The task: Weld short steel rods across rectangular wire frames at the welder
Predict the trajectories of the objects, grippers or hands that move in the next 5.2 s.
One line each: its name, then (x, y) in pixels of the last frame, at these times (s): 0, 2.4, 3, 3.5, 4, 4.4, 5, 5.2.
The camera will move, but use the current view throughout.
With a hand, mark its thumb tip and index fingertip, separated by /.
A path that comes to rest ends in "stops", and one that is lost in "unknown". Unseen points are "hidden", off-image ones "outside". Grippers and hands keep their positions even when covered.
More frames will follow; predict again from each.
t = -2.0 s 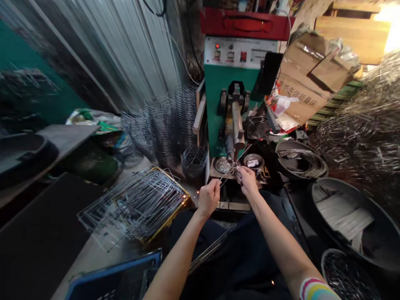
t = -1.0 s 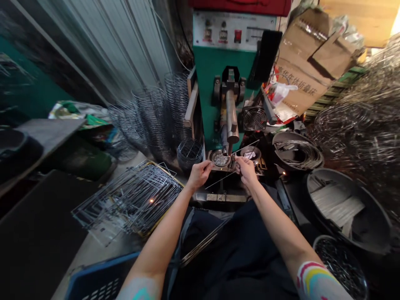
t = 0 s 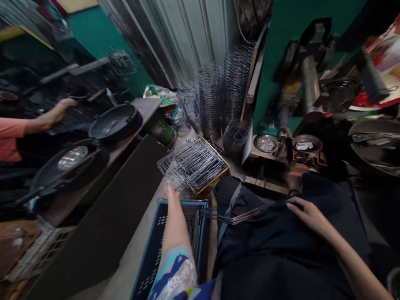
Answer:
rectangular wire frame: hidden (327, 157) (275, 198) (279, 195) (285, 194) (305, 202) (302, 196) (303, 195)
straight steel rod: hidden hidden outside (369, 184) (319, 194) (280, 189) (301, 193) (303, 194)
right hand: (287, 205)/(285, 205) outside outside (388, 245)/(378, 215) (333, 243)/(320, 219) (300, 245)/(288, 221) (313, 249)/(300, 223) (316, 250)/(303, 223)

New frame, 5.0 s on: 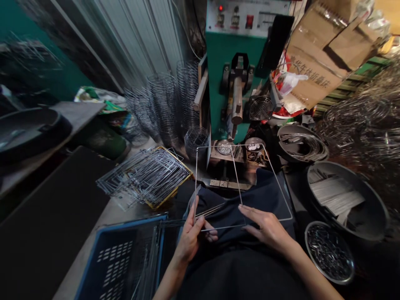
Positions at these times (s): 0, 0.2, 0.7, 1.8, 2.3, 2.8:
rectangular wire frame: (239, 185) (239, 184) (240, 180) (238, 176) (230, 129) (228, 120)
straight steel rod: (238, 183) (239, 183) (241, 180) (239, 176) (230, 127) (227, 118)
left hand: (205, 216)/(196, 200) (205, 216)/(196, 200) (208, 213)/(197, 196) (208, 207)/(198, 190) (206, 146)/(199, 139) (205, 136)/(198, 131)
right hand: (247, 227)/(237, 208) (249, 227)/(238, 208) (251, 223)/(240, 206) (248, 215)/(239, 199) (235, 152)/(235, 138) (236, 140)/(234, 130)

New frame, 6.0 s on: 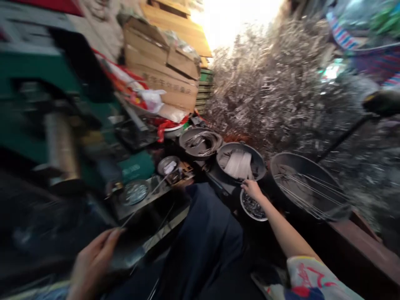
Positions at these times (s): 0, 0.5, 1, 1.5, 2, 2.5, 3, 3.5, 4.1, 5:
rectangular wire frame: (147, 208) (146, 201) (129, 211) (108, 220) (101, 219) (95, 215) (93, 215) (98, 210) (100, 205) (115, 213)
short steel pin: hidden hidden hidden (112, 215) (106, 213) (98, 208) (98, 206) (103, 205) hidden hidden
left hand: (122, 224)/(125, 229) (123, 220)/(127, 224) (101, 242)/(112, 240) (79, 269)/(98, 260) (72, 270)/(91, 260) (68, 266)/(87, 256) (67, 258)/(84, 250) (76, 253)/(92, 246) (80, 241)/(96, 234) (85, 247)/(99, 244)
right hand: (243, 186)/(242, 184) (169, 190)/(166, 189) (141, 208)/(149, 211) (111, 216)/(120, 218) (104, 216)/(115, 216) (99, 212)/(112, 213) (97, 209)/(110, 207) (101, 206)/(113, 205) (104, 198)/(120, 198) (125, 219)/(139, 218)

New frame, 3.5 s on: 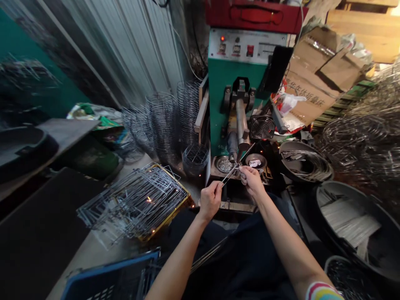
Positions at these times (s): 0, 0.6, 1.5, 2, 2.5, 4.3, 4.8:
rectangular wire frame: (236, 168) (237, 166) (240, 177) (70, 214) hidden hidden hidden
rectangular wire frame: hidden hidden hidden hidden hidden (230, 209) (204, 220)
left hand: (221, 184)/(224, 185) (224, 179)/(228, 180) (224, 184)/(226, 188) (59, 233)/(73, 228) unknown
right hand: (239, 167)/(241, 170) (242, 163)/(245, 169) (243, 185)/(245, 190) (232, 229)/(233, 231) (237, 229)/(238, 230) unknown

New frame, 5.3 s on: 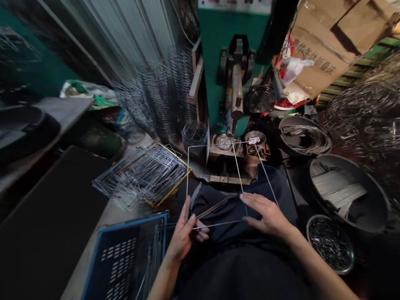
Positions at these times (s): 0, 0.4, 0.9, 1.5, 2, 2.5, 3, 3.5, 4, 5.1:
rectangular wire frame: (230, 183) (236, 182) (242, 185) (239, 183) (241, 184) (240, 183) (241, 181) (241, 179) (241, 177) (229, 117)
straight steel rod: (239, 178) (235, 179) (233, 186) (248, 178) (238, 182) (241, 180) (241, 179) (241, 179) (242, 176) (227, 112)
left hand: (197, 215)/(187, 200) (203, 212)/(194, 197) (208, 212)/(199, 198) (204, 214)/(194, 199) (203, 218)/(194, 202) (206, 217)/(196, 199) (205, 216)/(195, 199) (207, 214)/(197, 195) (210, 214)/(197, 196) (206, 132)/(197, 125)
right hand: (246, 218)/(238, 198) (238, 217)/(231, 199) (242, 220)/(234, 201) (249, 213)/(245, 194) (245, 229)/(237, 206) (248, 228)/(240, 206) (248, 226)/(240, 205) (249, 224)/(241, 202) (249, 220)/(241, 201) (239, 136)/(240, 126)

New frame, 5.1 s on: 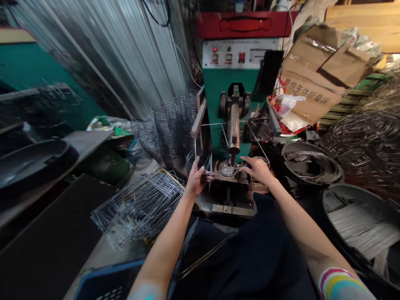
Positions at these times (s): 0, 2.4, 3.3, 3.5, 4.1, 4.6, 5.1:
rectangular wire frame: (229, 150) (246, 202) (235, 189) (231, 187) (229, 175) stops
short steel pin: hidden hidden (237, 187) (234, 183) (231, 173) (231, 169) (233, 173)
left hand: (206, 166)/(199, 157) (230, 209)/(228, 210) (220, 202)/(222, 206) (216, 202)/(221, 205) (214, 194)/(218, 198) (214, 189)/(219, 193) (215, 188)/(220, 193)
right hand: (240, 169)/(241, 157) (385, 298)/(376, 293) (239, 186)/(239, 192) (236, 184)/(236, 190) (232, 175)/(232, 181) (231, 171)/(233, 176) (232, 170)/(235, 177)

